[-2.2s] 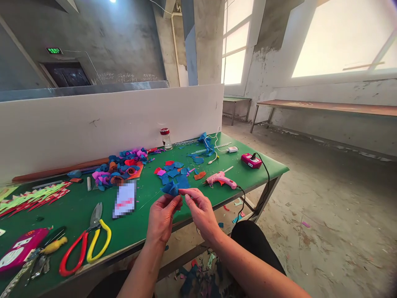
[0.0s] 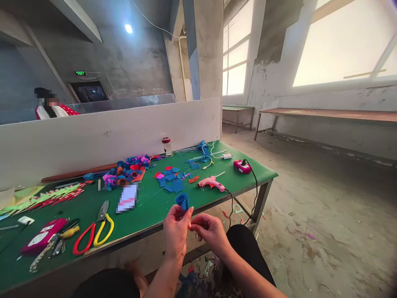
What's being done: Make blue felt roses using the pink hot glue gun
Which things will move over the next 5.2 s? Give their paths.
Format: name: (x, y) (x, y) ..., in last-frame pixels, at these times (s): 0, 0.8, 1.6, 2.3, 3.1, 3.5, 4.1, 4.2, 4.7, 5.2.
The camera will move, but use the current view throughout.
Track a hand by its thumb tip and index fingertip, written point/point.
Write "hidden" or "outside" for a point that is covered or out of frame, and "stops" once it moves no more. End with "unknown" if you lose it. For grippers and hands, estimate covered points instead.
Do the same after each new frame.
blue felt rose: (182, 201) (176, 204) (179, 204) (183, 211) (147, 177) (148, 180) stops
left hand: (194, 208)/(186, 216) (184, 211)/(183, 213) (182, 211)/(181, 212) (183, 217)/(184, 221) (158, 184)/(155, 186) (156, 190)/(154, 192) (156, 191)/(155, 192) (154, 190)/(154, 191) (155, 189)/(160, 190) (155, 190)/(160, 191)
right hand: (190, 227)/(192, 226) (192, 199)/(188, 200) (195, 190)/(193, 200) (192, 193)/(193, 199) (183, 184)/(184, 189) (179, 186)/(180, 188) (181, 186)/(183, 189) (182, 185)/(183, 189) (181, 182)/(182, 185) (181, 181)/(182, 184)

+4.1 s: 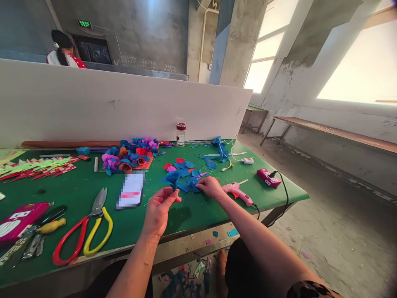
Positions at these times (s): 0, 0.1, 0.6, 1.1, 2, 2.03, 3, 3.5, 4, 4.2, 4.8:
blue felt rose: (172, 178) (171, 178) (172, 177) (172, 179) (166, 179) (166, 179) (172, 180) (191, 186) (192, 184) (192, 183) (193, 187)
blue felt petal: (193, 185) (193, 185) (193, 185) (193, 184) (189, 185) (189, 185) (193, 197) (198, 212) (198, 209) (198, 210) (199, 213)
pink hot glue gun: (236, 191) (236, 191) (236, 191) (236, 191) (236, 191) (236, 191) (236, 191) (236, 191) (234, 187) (244, 181) (225, 202)
left hand: (178, 193)/(175, 193) (177, 192)/(175, 192) (177, 190)/(181, 192) (177, 191)/(182, 192) (172, 190)/(177, 192) (172, 190)/(176, 192) (191, 197)/(189, 195) (199, 204)/(197, 206) (197, 201)/(194, 205) (197, 202)/(194, 205) (195, 205)/(195, 209)
right hand: (197, 186)/(198, 189) (198, 185)/(198, 189) (199, 182)/(199, 185) (200, 180)/(199, 184) (194, 182)/(194, 184) (195, 181)/(195, 184) (200, 195)/(198, 203) (227, 199)/(228, 199) (240, 191)/(246, 195) (248, 191)/(246, 193) (231, 211)/(230, 214)

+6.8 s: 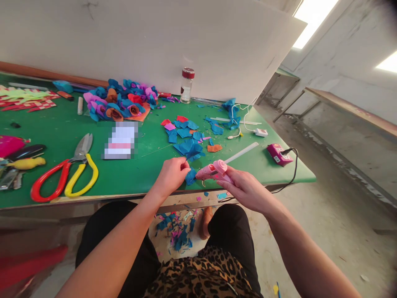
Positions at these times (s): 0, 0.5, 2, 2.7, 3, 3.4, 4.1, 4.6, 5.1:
blue felt rose: (189, 149) (189, 149) (189, 149) (188, 149) (186, 148) (185, 147) (174, 138) (179, 139) (173, 137)
blue felt petal: (191, 176) (191, 176) (192, 177) (191, 176) (190, 175) (187, 177) (184, 173) (187, 176) (207, 151)
pink hot glue gun: (214, 171) (216, 170) (227, 167) (222, 169) (222, 166) (221, 164) (244, 155) (247, 159) (247, 159)
left hand: (187, 169)/(188, 173) (188, 169)/(188, 173) (189, 169)/(188, 173) (190, 168)/(187, 171) (191, 167)/(187, 168) (192, 169)/(185, 169) (183, 164)/(177, 163) (189, 167)/(182, 167) (177, 152)/(183, 159)
right hand: (220, 181)/(208, 176) (222, 180)/(211, 174) (233, 170)/(230, 172) (230, 171)/(231, 174) (228, 172)/(232, 170) (226, 172)/(232, 169) (248, 156)/(248, 164) (199, 168)/(197, 170) (214, 156)/(218, 159)

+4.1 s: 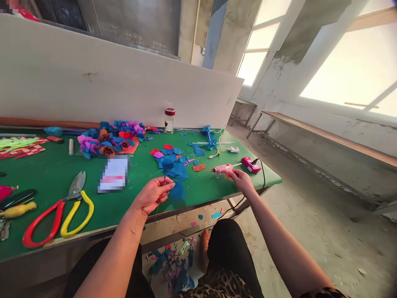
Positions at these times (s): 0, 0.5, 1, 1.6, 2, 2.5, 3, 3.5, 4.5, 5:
blue felt rose: (167, 165) (171, 166) (167, 164) (174, 164) (179, 171) (179, 168) (188, 168) (189, 169) (190, 175) (191, 173)
blue felt petal: (177, 193) (181, 195) (194, 171) (200, 161) (202, 162) (197, 165) (195, 166) (195, 169) hidden hidden
left hand: (176, 185)/(171, 185) (181, 186)/(176, 188) (171, 175)/(175, 181) (174, 179)/(174, 181) (182, 186)/(184, 188) (187, 184)/(185, 187) (190, 185)/(187, 187) (190, 186)/(188, 186) (186, 188)/(186, 195) (188, 188)/(189, 193)
right hand: (227, 171)/(229, 177) (189, 186)/(188, 188) (199, 174)/(203, 176) (205, 166)/(208, 169) (208, 167)/(210, 171) (203, 169)/(204, 173) (200, 172)/(200, 176) (199, 174)/(199, 177) (200, 178)/(200, 180) (199, 178)/(201, 181)

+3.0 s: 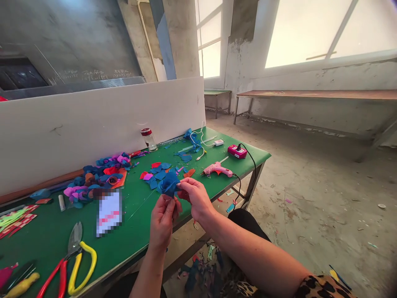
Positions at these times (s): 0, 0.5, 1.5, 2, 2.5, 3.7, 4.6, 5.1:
left hand: (176, 200)/(175, 202) (176, 201)/(176, 201) (173, 204)/(176, 210) (174, 203)/(178, 207) (175, 203)/(178, 206) (175, 202)/(176, 205) (165, 199)/(169, 201) (164, 201)/(163, 203)
right hand: (179, 185)/(182, 188) (178, 187)/(181, 189) (179, 191)/(180, 193) (177, 192)/(180, 194) (178, 190)/(181, 194) (176, 194)/(173, 191) (174, 199)/(176, 191) (171, 204)/(174, 197)

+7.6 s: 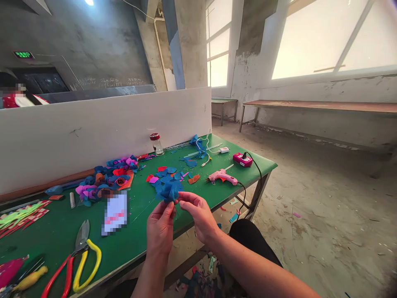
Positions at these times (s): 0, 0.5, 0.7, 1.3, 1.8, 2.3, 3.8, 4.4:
pink hot glue gun: (222, 176) (222, 176) (222, 176) (222, 176) (222, 176) (222, 175) (195, 197) (189, 200)
right hand: (179, 202)/(177, 195) (177, 211)/(173, 197) (180, 210)/(175, 197) (190, 184)/(182, 185) (191, 189)/(183, 189) (230, 176)/(229, 173) (197, 213)/(195, 205) (195, 214)/(189, 201)

